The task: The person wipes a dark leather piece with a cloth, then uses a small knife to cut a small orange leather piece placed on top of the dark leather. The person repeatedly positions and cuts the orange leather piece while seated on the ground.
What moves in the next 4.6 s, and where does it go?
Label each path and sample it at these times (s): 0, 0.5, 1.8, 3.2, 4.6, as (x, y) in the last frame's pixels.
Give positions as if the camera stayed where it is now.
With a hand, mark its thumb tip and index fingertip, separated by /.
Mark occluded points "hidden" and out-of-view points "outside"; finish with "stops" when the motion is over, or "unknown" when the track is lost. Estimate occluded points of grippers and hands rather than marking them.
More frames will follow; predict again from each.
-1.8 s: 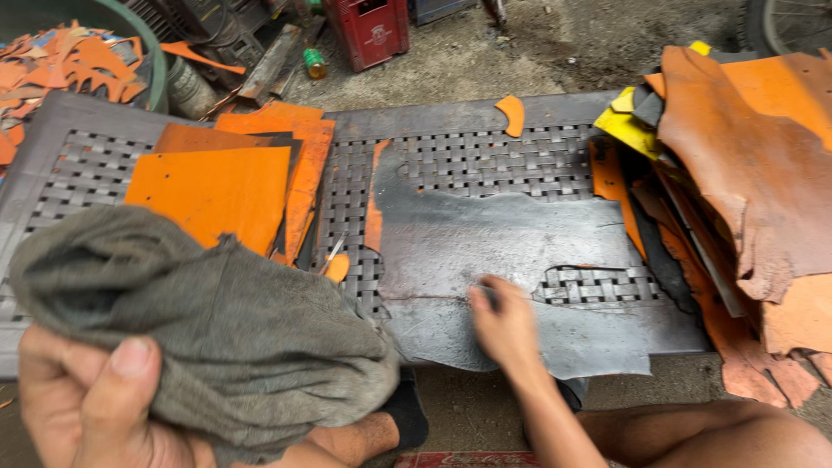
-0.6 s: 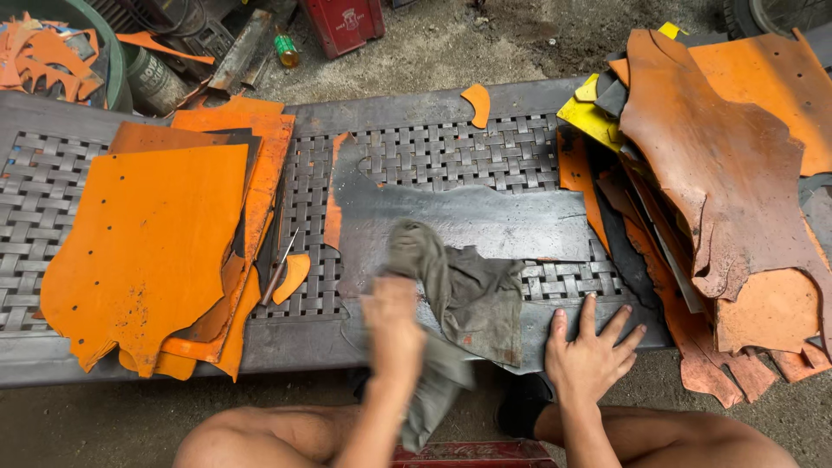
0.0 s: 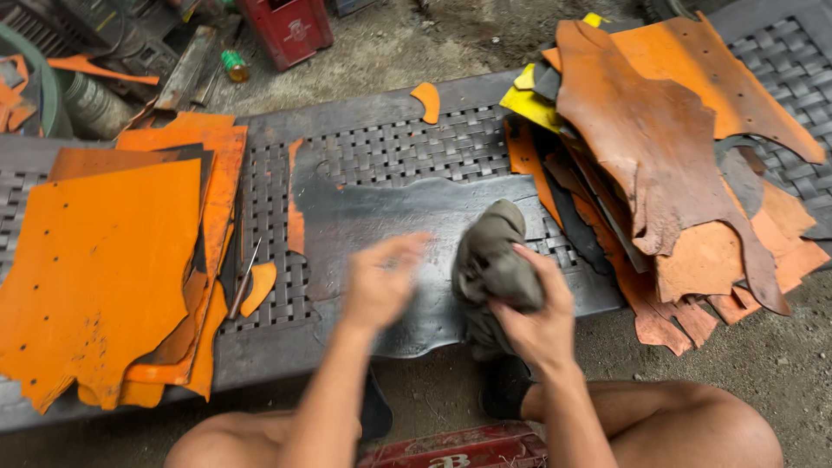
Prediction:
grey-green cloth rag: (497, 270) (530, 294) (363, 245) (490, 213) (366, 135)
left hand: (416, 252)/(426, 246) (356, 305)/(358, 274) (361, 298)/(350, 274) (365, 300)/(355, 270) (374, 304)/(366, 277)
right hand: (496, 303)/(516, 251) (521, 332)/(519, 292) (371, 279)/(358, 232) (476, 232)/(487, 199) (346, 184)/(332, 152)

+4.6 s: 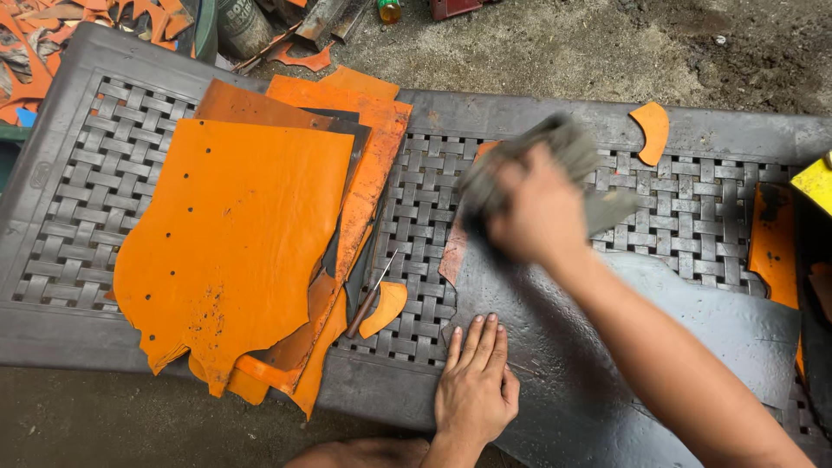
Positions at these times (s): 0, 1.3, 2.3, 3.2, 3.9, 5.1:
grey-green cloth rag: (553, 156) (491, 183) (449, 323) (417, 396) (517, 383) (453, 248)
left hand: (505, 366)/(499, 327) (502, 368)/(497, 332) (482, 370)/(486, 329) (443, 440)/(431, 392) (535, 453)/(532, 401) (463, 229)/(466, 192)
right hand: (506, 212)/(499, 167) (468, 237)/(462, 200) (597, 363)/(619, 322) (595, 364)/(615, 321) (593, 355)/(613, 314) (594, 352)/(612, 311)

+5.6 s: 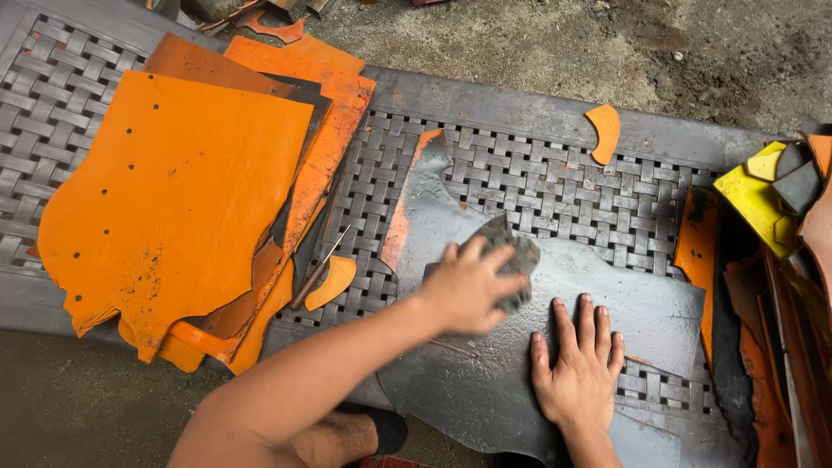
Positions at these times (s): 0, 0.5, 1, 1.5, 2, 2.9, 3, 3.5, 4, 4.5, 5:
grey-green cloth rag: (504, 254) (524, 90) (511, 154) stops
large dark leather sheet: (526, 325) (526, 325) (526, 325) (526, 325) (544, 399) (540, 395) (540, 396) (554, 399) (564, 384) (573, 398) (573, 398)
small curved orange leather piece: (334, 281) (339, 278) (344, 276) (349, 274) (340, 305) (400, 290) (399, 290) (413, 281) (426, 281) (468, 375) (422, 281)
left hand: (498, 309)/(525, 280) (526, 61)/(513, 20) (461, 112)/(452, 100) (360, 320)/(339, 277) (331, 324)/(319, 305) (384, 311)/(378, 286) (385, 311)/(379, 286) (409, 299)/(396, 282) (420, 297)/(408, 275) (450, 380)/(460, 364) (376, 272)/(376, 275)
right hand: (538, 336)/(560, 298) (540, 332)/(563, 293) (541, 335)/(564, 298) (544, 375)/(573, 331) (554, 415)/(573, 361) (654, 465)/outside outside outside outside (510, 436)/(538, 388) (421, 330)/(425, 303)

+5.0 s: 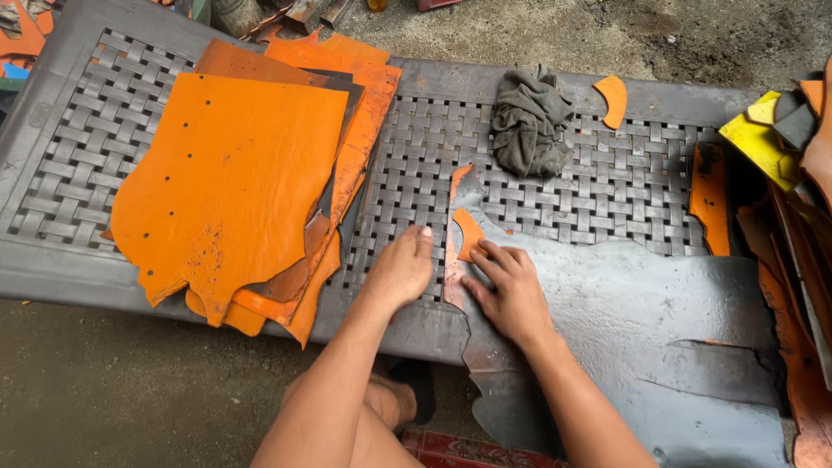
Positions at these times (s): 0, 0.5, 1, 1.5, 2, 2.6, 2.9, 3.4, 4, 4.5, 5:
small thin wooden-handled knife: hidden (491, 277) (561, 262) (497, 230) (496, 231) (498, 234) (497, 232) stops
left hand: (426, 228)/(421, 236) (489, 231)/(517, 263) (476, 261)/(458, 220) (459, 260)/(459, 217) (449, 249)/(460, 220) (450, 249)/(460, 221) (451, 250)/(460, 220) (442, 243)/(460, 225) (450, 243)/(462, 224) (462, 255)/(463, 221) (463, 255)/(463, 222)
right hand: (469, 277)/(473, 250) (486, 305)/(498, 274) (552, 282)/(563, 249) (472, 268)/(473, 240) (470, 266)/(468, 242) (466, 264)/(471, 242) stops

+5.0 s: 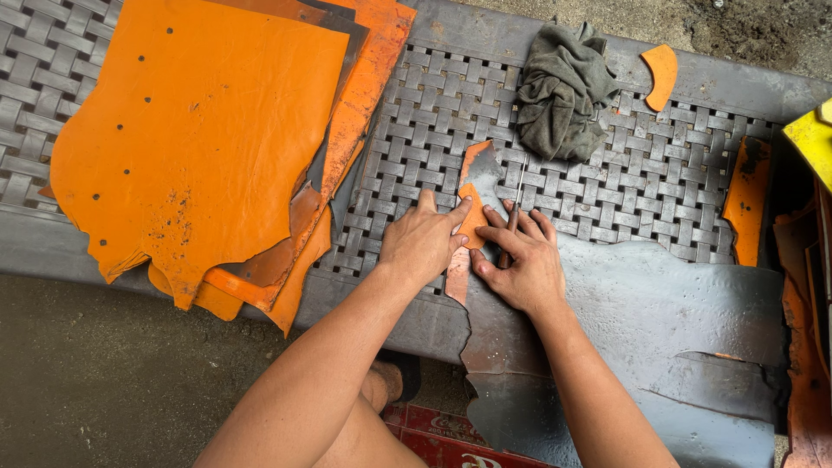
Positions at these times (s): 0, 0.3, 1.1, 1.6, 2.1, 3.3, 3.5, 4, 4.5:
small curved orange leather piece: (472, 216) (475, 216) (478, 220) (478, 218) (477, 218) (483, 241) (477, 226) (463, 189) (460, 233)
small thin wooden-handled knife: (515, 216) (518, 215) (567, 203) (536, 192) (539, 206) (506, 291) (505, 289) (663, 235) (452, 169)
left hand: (467, 243)/(470, 203) (467, 243)/(470, 203) (474, 238)/(469, 207) (475, 240)/(467, 208) (473, 240)/(462, 212) (472, 209)/(473, 212) (471, 215)/(472, 215) (481, 225)/(483, 224) (479, 228)/(477, 225)
right hand: (476, 256)/(480, 234) (476, 259)/(485, 229) (572, 177)/(547, 190) (528, 176)/(507, 185) (522, 191)/(506, 202) (486, 267)/(477, 263) (483, 270)/(477, 270) (608, 178)/(585, 186) (435, 172)/(445, 192)

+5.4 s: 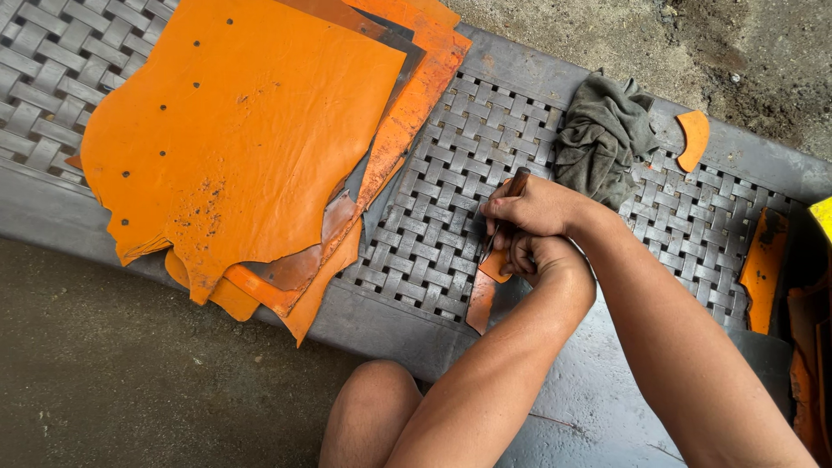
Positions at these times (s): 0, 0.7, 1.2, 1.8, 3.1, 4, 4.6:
small curved orange leather piece: (495, 265) (498, 253) (500, 250) (496, 252) (540, 327) (541, 285) (540, 284)
small thin wooden-handled knife: (507, 202) (518, 161) (512, 159) (528, 149) (665, 379) (569, 320) (567, 318)
left hand: (510, 261)/(508, 251) (505, 259)/(500, 241) (502, 264)/(501, 243) (508, 266)/(503, 245) (523, 332)/(536, 296) (521, 300)/(539, 278) (517, 297)/(539, 275)
right hand: (482, 209)/(493, 232) (494, 161)/(502, 185) (491, 162)/(503, 187) (512, 157)/(520, 178) (649, 359)/(647, 350) (528, 326)/(550, 301) (525, 324)/(547, 301)

